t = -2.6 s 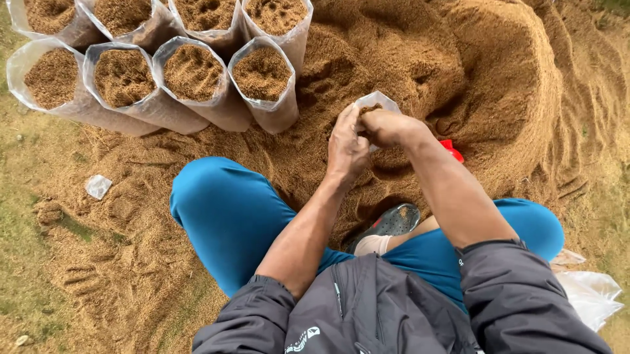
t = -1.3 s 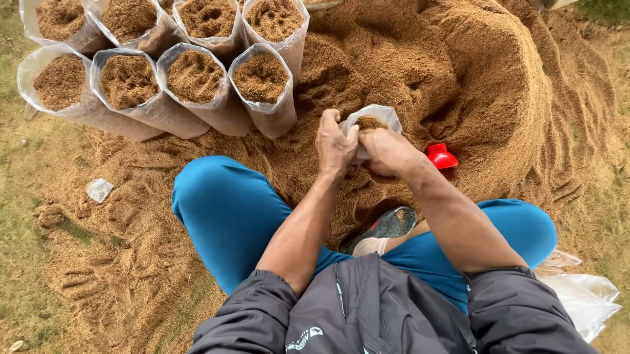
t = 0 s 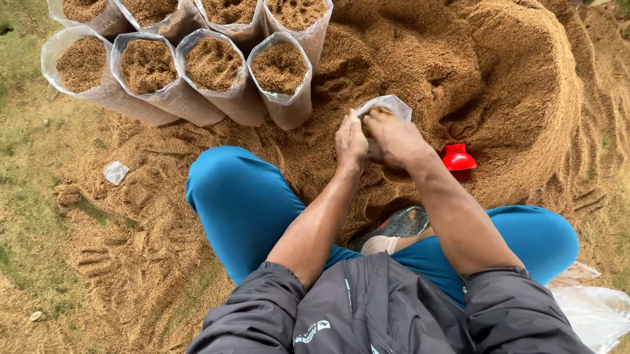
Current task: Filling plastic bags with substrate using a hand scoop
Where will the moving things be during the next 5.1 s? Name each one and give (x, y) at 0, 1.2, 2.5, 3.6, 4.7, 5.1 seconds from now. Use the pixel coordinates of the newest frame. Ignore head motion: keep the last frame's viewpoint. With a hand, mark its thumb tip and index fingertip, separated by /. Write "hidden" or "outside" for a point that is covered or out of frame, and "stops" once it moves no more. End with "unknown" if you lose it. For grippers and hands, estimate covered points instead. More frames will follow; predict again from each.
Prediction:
red funnel-shaped scoop: (458, 158) (458, 158) (466, 86) (460, 104) (461, 98) (465, 101)
left hand: (354, 121)/(353, 112) (352, 118)/(345, 111) (382, 153)/(380, 136) (372, 141)/(368, 104) (372, 131)/(352, 112) (356, 119)/(352, 107)
right hand: (372, 155)/(366, 125) (452, 158)/(450, 127) (460, 93)/(460, 86) (458, 110)/(451, 103) (422, 103)/(440, 96) (399, 130)/(399, 106)

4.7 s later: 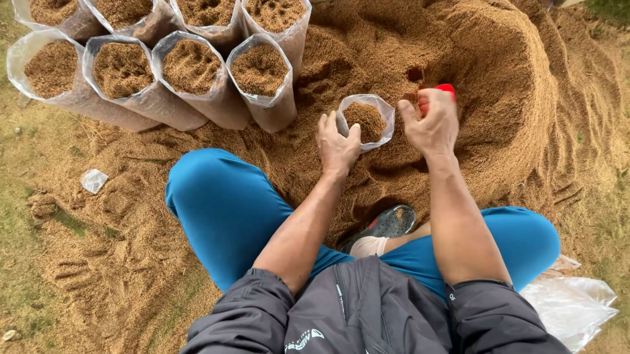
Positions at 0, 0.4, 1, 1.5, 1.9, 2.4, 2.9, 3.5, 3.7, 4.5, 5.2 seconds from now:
left hand: (354, 130)/(334, 111) (338, 118)/(334, 106) (347, 121)/(346, 108) (350, 124)/(349, 110) (351, 125)/(350, 111) (362, 139)/(339, 125) (350, 131)/(352, 124) (355, 132)/(343, 121) (346, 127)/(346, 125) (348, 120)/(349, 114) (346, 117)/(347, 115)
right hand: (402, 101)/(420, 94) (380, 128)/(379, 104) (361, 146)/(358, 122) (362, 151)/(362, 131) (360, 148)/(353, 126) (374, 141)/(373, 152) (367, 158)/(357, 124) (366, 151)/(366, 153) (355, 161)/(355, 136) (355, 155)/(355, 141) (359, 161)/(351, 122)

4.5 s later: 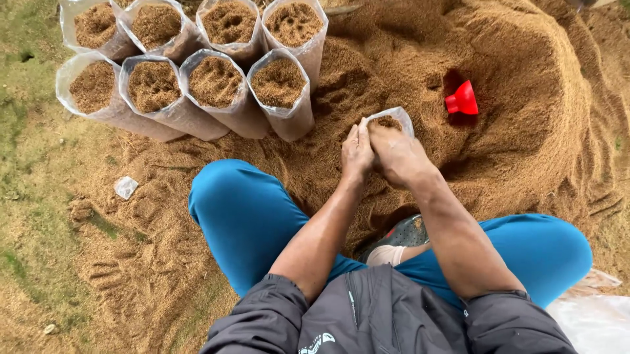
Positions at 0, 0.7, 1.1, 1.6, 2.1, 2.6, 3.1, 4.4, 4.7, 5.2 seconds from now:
red funnel-shaped scoop: (462, 100) (462, 100) (462, 100) (462, 100) (462, 100) (459, 96) (466, 130) (401, 124) (442, 107) (449, 149)
left hand: (361, 129)/(363, 123) (360, 126)/(360, 124) (354, 123)/(355, 119) (370, 129)/(351, 115) (399, 157)/(395, 148) (417, 150)/(399, 136) (379, 141)/(364, 122) (374, 145)/(368, 117) (369, 148)/(353, 117) (362, 130)/(364, 118)
right hand: (369, 163)/(369, 149) (373, 169)/(365, 131) (387, 158)/(387, 151) (395, 135)/(389, 130) (480, 97)/(471, 115) (459, 116)/(464, 110) (478, 118)/(486, 128) (393, 133)/(410, 109) (432, 111)/(458, 93) (377, 170)/(372, 133)

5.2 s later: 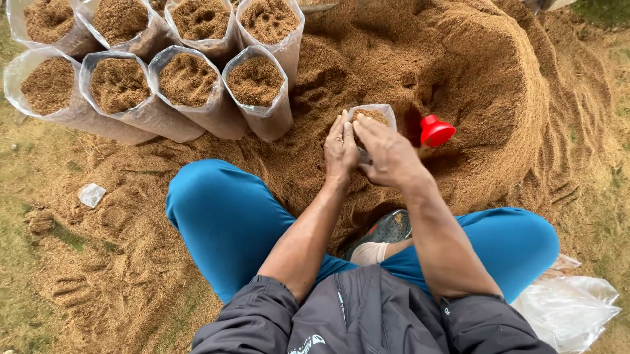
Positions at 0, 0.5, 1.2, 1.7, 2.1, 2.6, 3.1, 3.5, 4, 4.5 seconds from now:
clear plastic bag of substrate: (372, 126) (373, 128) (377, 136) (370, 136) (373, 136) (369, 141) (374, 138) (366, 128) stops
left hand: (347, 124)/(348, 113) (349, 127)/(350, 114) (350, 139)/(348, 130) (347, 133)/(346, 123) (347, 134)/(346, 125) (346, 128)/(344, 121) (346, 134)/(347, 128) (357, 141)/(333, 128) (347, 129)/(349, 121) (340, 126)/(342, 117)
right hand: (362, 164)/(356, 127) (361, 168)/(357, 127) (370, 155)/(362, 156) (370, 160)/(365, 139) (363, 163)/(359, 150) (376, 156)/(371, 146) (363, 157)/(357, 139) (372, 147)/(370, 151) (367, 161)/(363, 130) (367, 152)/(364, 156)

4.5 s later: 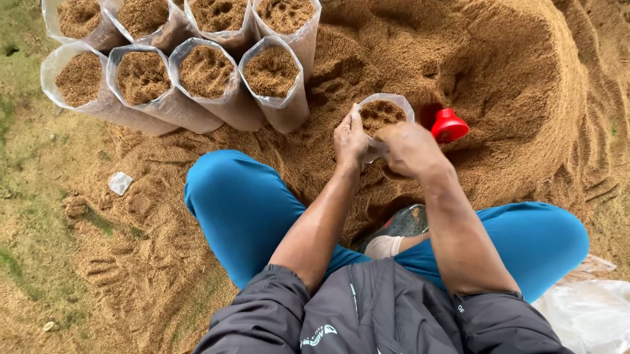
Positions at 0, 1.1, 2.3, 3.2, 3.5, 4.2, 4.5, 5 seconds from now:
red funnel-shaped scoop: (449, 126) (449, 126) (436, 125) (432, 110) (440, 107) (400, 117) (436, 97) (451, 122)
left hand: (355, 116)/(358, 108) (359, 118)/(365, 107) (412, 139)/(396, 129) (381, 128)/(371, 125) (370, 136)/(366, 116) (370, 138)/(363, 109) (368, 139)/(361, 102) (361, 123)/(361, 119)
right hand: (382, 143)/(380, 147) (378, 157)/(377, 115) (441, 139)/(445, 119) (423, 115)/(435, 105) (435, 108)/(441, 104) (397, 129)/(408, 104) (425, 108)/(446, 85) (376, 161)/(381, 121)

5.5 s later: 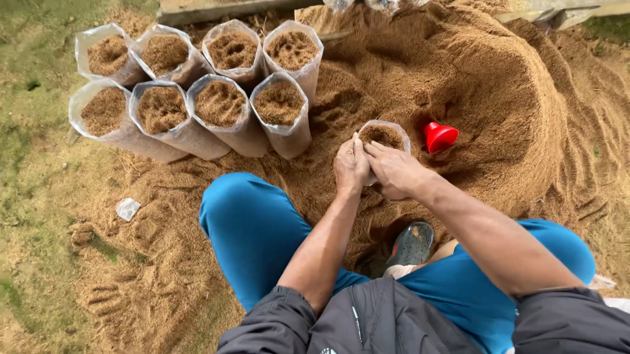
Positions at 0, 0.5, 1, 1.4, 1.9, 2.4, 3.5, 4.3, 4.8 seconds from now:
clear plastic bag of substrate: (382, 145) (378, 151) (372, 154) (372, 154) (366, 152) (374, 152) (364, 147) (363, 150) (373, 145)
left hand: (357, 141)/(360, 141) (363, 147)/(359, 139) (356, 144)/(354, 145) (360, 152)/(359, 143) (364, 161)/(343, 165) (355, 153)/(352, 152) (356, 151)/(342, 154) (344, 148)/(340, 150) (360, 155)/(353, 148)
right hand: (390, 168)/(367, 151) (390, 174)/(366, 148) (376, 189)/(363, 157) (378, 180)/(365, 162) (378, 161)/(377, 164) (371, 161)/(369, 164) (368, 158)/(365, 160) (377, 155)/(373, 158) (383, 153)/(361, 146)

